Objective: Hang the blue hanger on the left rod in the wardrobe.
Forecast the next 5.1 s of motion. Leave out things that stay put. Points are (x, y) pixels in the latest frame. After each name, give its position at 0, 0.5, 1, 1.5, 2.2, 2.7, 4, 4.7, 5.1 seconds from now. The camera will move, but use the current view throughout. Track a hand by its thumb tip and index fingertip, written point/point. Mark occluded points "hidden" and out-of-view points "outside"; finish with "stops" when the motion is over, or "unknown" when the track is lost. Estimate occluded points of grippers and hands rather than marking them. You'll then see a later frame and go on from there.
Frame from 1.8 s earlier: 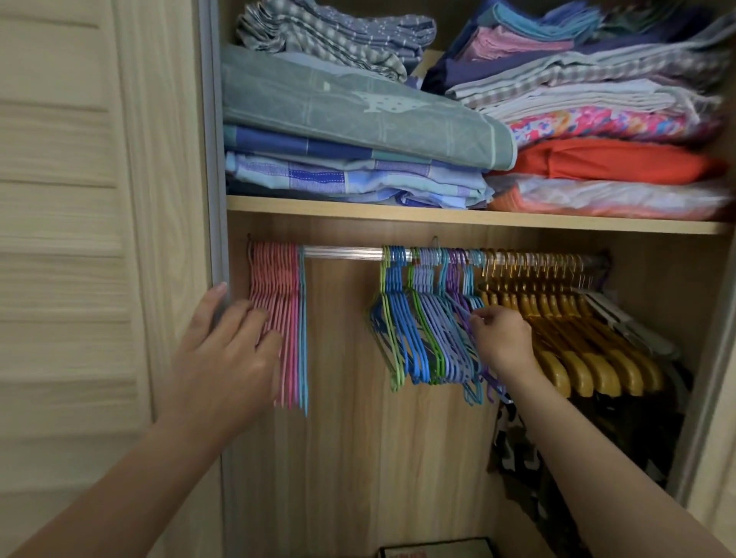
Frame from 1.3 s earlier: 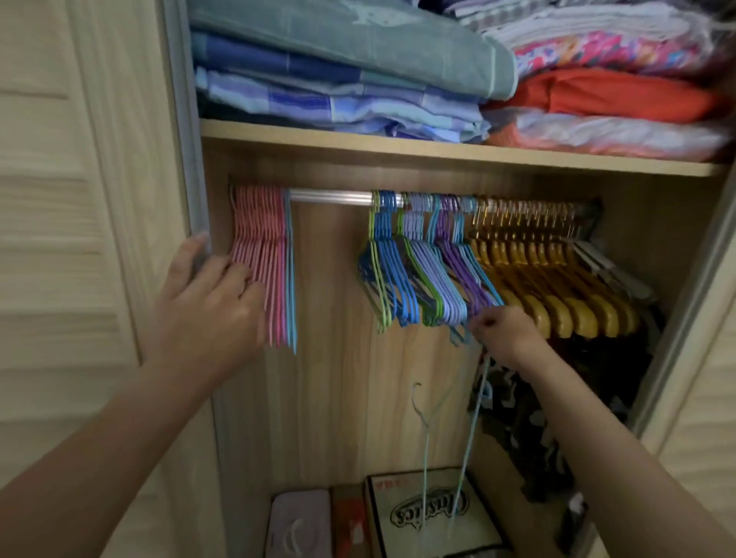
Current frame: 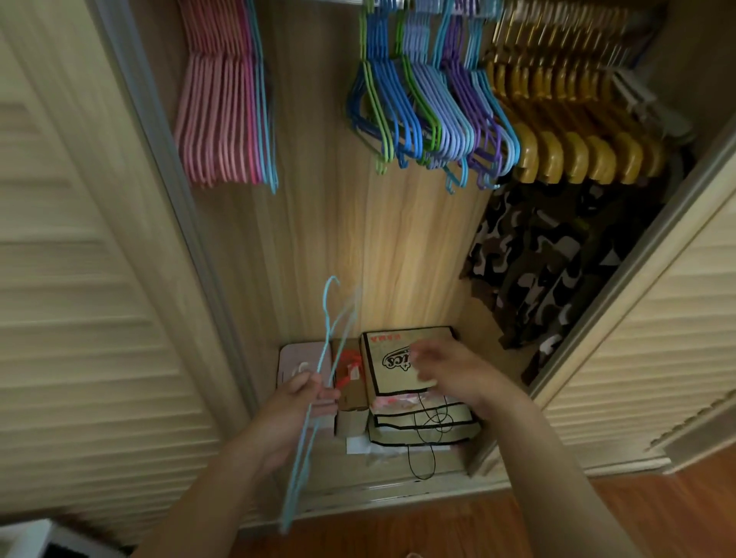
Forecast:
light blue hanger: (320, 391) (348, 338) (335, 235) (297, 57) (270, 102) (266, 109) stops
light blue hanger: hidden hidden hidden hidden hidden (488, 57) (417, 235) (334, 410) (346, 412)
left hand: (316, 374)/(330, 384) (344, 330)/(355, 334) (288, 208)/(297, 194) outside outside outside (167, 20)/(146, 15) (307, 459)/(298, 455) (293, 450)/(303, 469)
right hand: (415, 355)/(410, 346) (370, 401)/(355, 387) (368, 275)/(344, 282) (305, 66)/(305, 117) (288, 135)/(286, 130) (480, 143)/(476, 146) (473, 190)/(470, 210) (433, 324)/(424, 343) (478, 310)/(467, 321)

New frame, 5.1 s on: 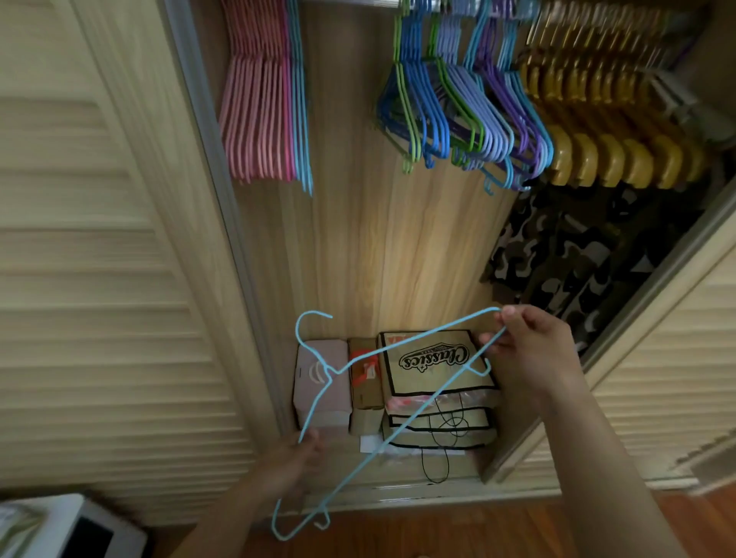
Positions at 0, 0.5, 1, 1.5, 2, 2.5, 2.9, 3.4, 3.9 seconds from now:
light blue hanger: (374, 403) (346, 398) (366, 334) (377, 213) (327, 51) (308, 95) (309, 109) stops
left hand: (315, 440)/(325, 459) (367, 384)/(384, 397) (388, 351)/(400, 358) (244, 143)/(259, 118) outside outside outside outside outside
right hand: (505, 310)/(493, 321) (379, 413)/(365, 424) (389, 406)/(374, 408) (410, 260)/(388, 272) (343, 74)/(327, 94) (310, 113)/(303, 112) (326, 140)/(335, 121) (520, 127)/(519, 135) (499, 137)/(494, 157)

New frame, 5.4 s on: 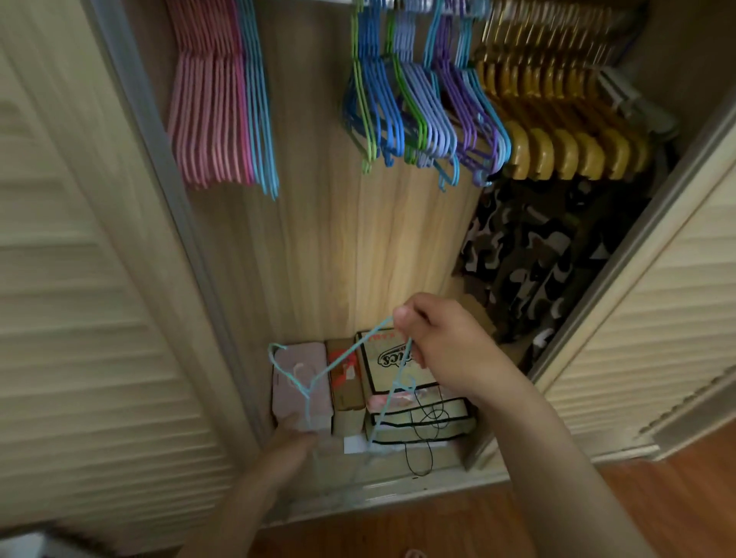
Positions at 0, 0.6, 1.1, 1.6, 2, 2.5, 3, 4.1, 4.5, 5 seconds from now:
light blue hanger: (345, 397) (319, 379) (344, 321) (349, 294) (333, 201) (291, 98) (269, 112) stops
dark blue hanger: hidden hidden hidden hidden hidden hidden hidden (358, 61) (343, 54) (347, 82)
left hand: (322, 436)/(310, 428) (334, 370)/(349, 388) (345, 286)/(357, 298) (374, 297)/(377, 297) (164, 51)/outside outside outside stops
right hand: (395, 306)/(399, 335) (386, 370)/(381, 369) (358, 414)/(358, 405) (379, 361)/(364, 366) (360, 234)/(343, 255) (287, 108)/(292, 108) (256, 136)/(265, 128) (402, 147)/(385, 119) (402, 124)/(396, 118) (389, 43)/(379, 37)

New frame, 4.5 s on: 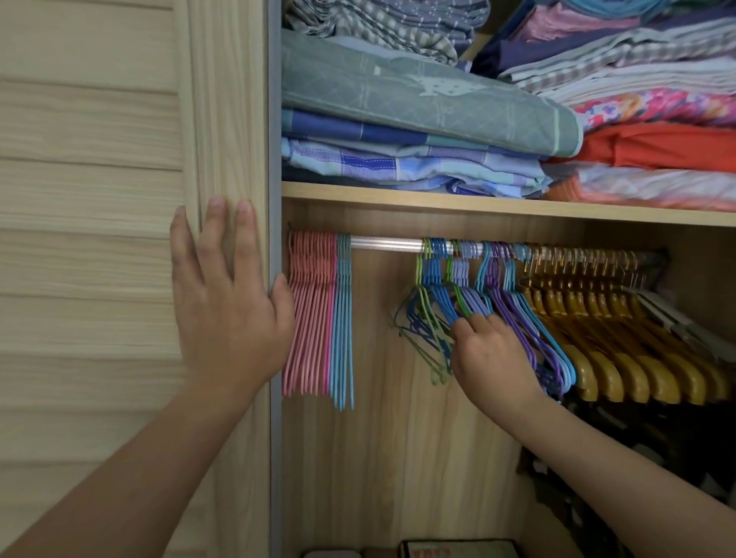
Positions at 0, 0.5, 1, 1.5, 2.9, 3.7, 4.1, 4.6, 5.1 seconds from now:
dark blue hanger: (430, 322) (428, 331) outside outside (384, 324) (361, 323) stops
left hand: (274, 268)/(231, 200) (274, 267)/(231, 200) (322, 454)/(318, 390) outside (280, 243)/(234, 167) (273, 257)/(239, 177) (273, 291)/(276, 217) (273, 282)/(287, 232) (272, 282)/(287, 236)
right hand: (470, 353)/(465, 349) (456, 293)/(447, 286) (497, 493)/(481, 498) outside (417, 353)/(389, 360) (360, 347)/(357, 354) (494, 390)/(486, 363) (461, 390)/(461, 341) (465, 342)/(462, 341)

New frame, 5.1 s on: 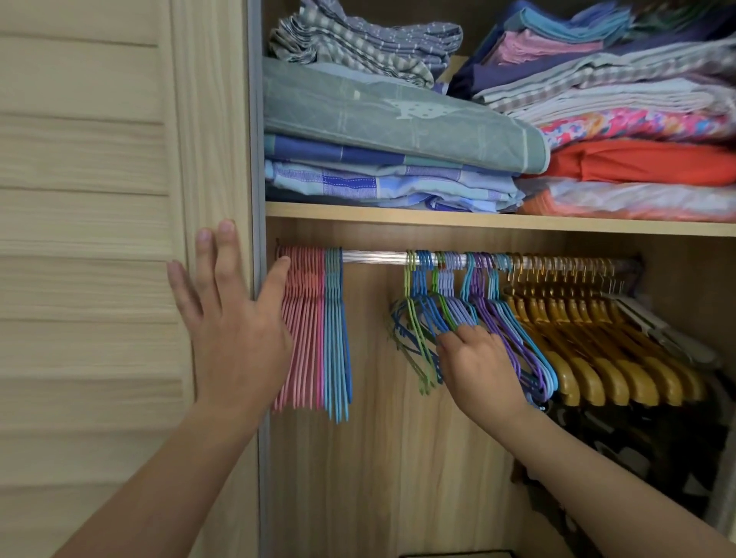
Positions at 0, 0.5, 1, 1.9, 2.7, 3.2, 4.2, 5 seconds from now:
dark blue hanger: (428, 328) (422, 352) (429, 523) outside outside outside (399, 422) (352, 332)
left hand: (257, 300)/(271, 255) (265, 297)/(279, 274) (274, 355)/(276, 318) outside outside outside (279, 394)/(287, 352) (259, 286)/(249, 231)
right hand: (449, 352)/(447, 351) (433, 310)/(426, 309) (451, 428)/(439, 434) outside outside outside (431, 475)/(415, 492) (358, 353)/(356, 335)

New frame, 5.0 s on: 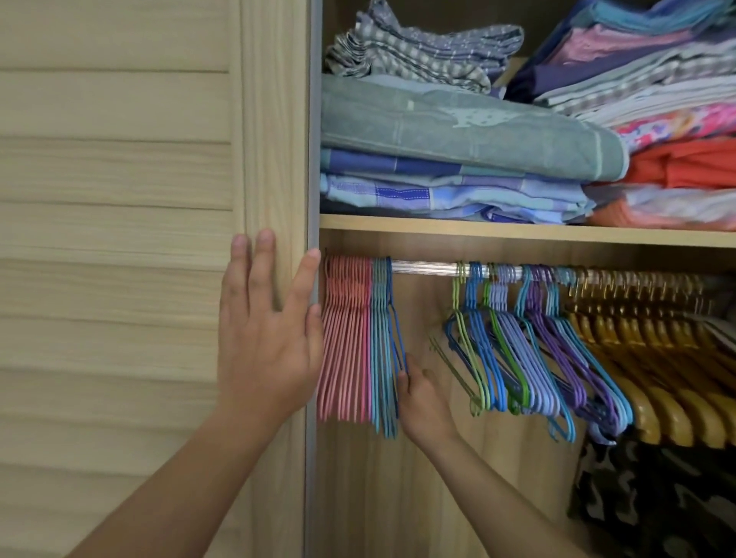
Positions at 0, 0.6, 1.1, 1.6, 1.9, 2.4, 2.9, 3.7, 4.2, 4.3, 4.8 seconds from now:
dark blue hanger: hidden (486, 350) (486, 350) (478, 351) (477, 355) (462, 384) outside outside outside outside (476, 541)
left hand: (312, 299)/(304, 244) (307, 318)/(323, 258) (313, 332)/(334, 282) (312, 331)/(334, 287) (315, 326)/(334, 289) (318, 324)/(333, 297) outside/(337, 551) outside outside outside (357, 532)/(356, 483)
right hand: (405, 368)/(402, 348) (518, 415)/(507, 396) (502, 427)/(508, 383) (505, 390)/(499, 359) (516, 358)/(502, 339) (496, 331)/(486, 325) outside outside outside outside outside

